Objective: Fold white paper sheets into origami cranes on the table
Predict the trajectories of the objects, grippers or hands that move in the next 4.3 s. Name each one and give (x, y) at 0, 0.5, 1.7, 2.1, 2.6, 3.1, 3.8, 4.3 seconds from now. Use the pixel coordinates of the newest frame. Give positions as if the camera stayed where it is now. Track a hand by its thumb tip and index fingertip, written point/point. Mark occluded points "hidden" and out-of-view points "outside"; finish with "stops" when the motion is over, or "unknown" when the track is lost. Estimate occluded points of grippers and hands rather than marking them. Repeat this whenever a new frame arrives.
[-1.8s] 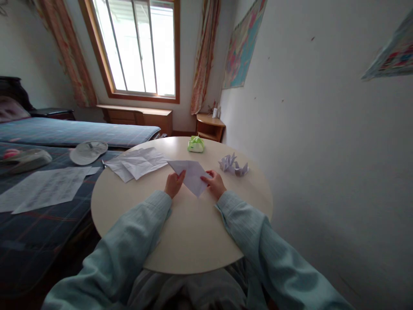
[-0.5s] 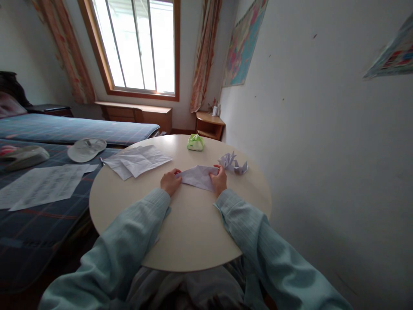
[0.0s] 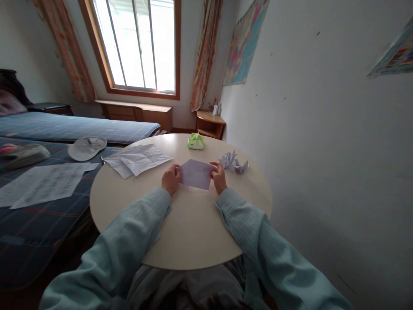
left hand: (177, 173)/(181, 168) (176, 170)/(179, 169) (179, 173)/(181, 172) (179, 172)/(182, 174) (178, 172)/(181, 173) (179, 171)/(183, 171) (187, 171)/(187, 167) (179, 166)/(182, 164)
right hand: (211, 174)/(210, 164) (204, 173)/(208, 165) (207, 173)/(211, 166) (206, 171)/(209, 165) (209, 166)/(209, 164) (209, 168)/(210, 164) (208, 168)/(211, 166) (212, 164)/(213, 163)

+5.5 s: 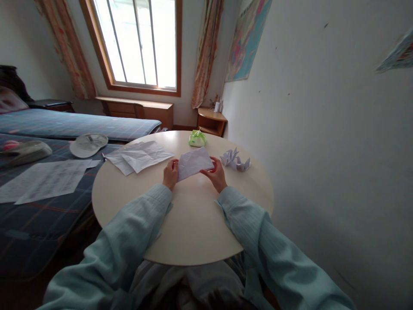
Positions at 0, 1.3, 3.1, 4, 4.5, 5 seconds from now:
white folded paper sheet: (194, 164) (198, 167) (204, 173) (196, 176) stops
left hand: (176, 163)/(179, 162) (192, 168)/(192, 161) (200, 189)/(201, 175) (193, 178)/(194, 171) stops
right hand: (200, 170)/(209, 158) (209, 171)/(205, 163) (221, 161)/(215, 160) (204, 176)/(197, 177) (201, 178)/(195, 178) (200, 178)/(196, 178)

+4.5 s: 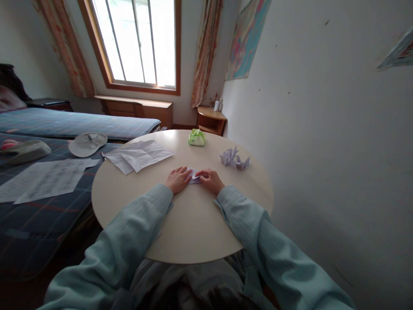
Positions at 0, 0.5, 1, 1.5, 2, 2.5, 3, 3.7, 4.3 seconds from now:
left hand: (191, 176)/(194, 171) (192, 177)/(193, 171) (192, 177)/(193, 171) (192, 178)/(193, 171) (192, 180)/(193, 171) (197, 184)/(193, 171) (196, 181)/(194, 172) stops

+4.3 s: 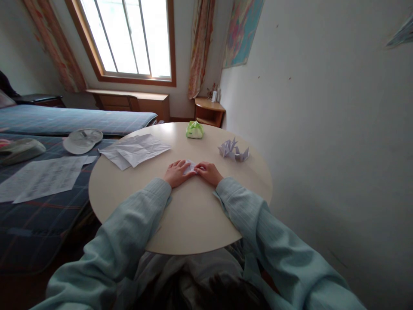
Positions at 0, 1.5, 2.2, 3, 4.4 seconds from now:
right hand: (195, 169)/(194, 170) (195, 169)/(194, 170) (203, 156)/(207, 155) (196, 162)/(200, 158) (199, 165)/(197, 164)

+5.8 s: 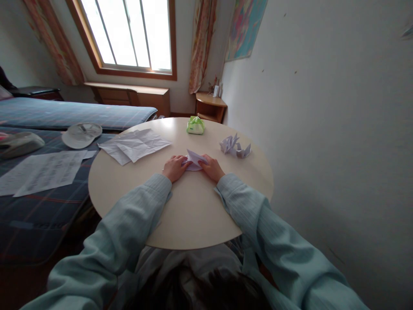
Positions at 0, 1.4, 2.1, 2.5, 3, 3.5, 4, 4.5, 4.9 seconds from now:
left hand: (191, 163)/(189, 160) (191, 164)/(188, 159) (195, 167)/(189, 155) (193, 163)/(189, 151) (193, 162)/(191, 157) stops

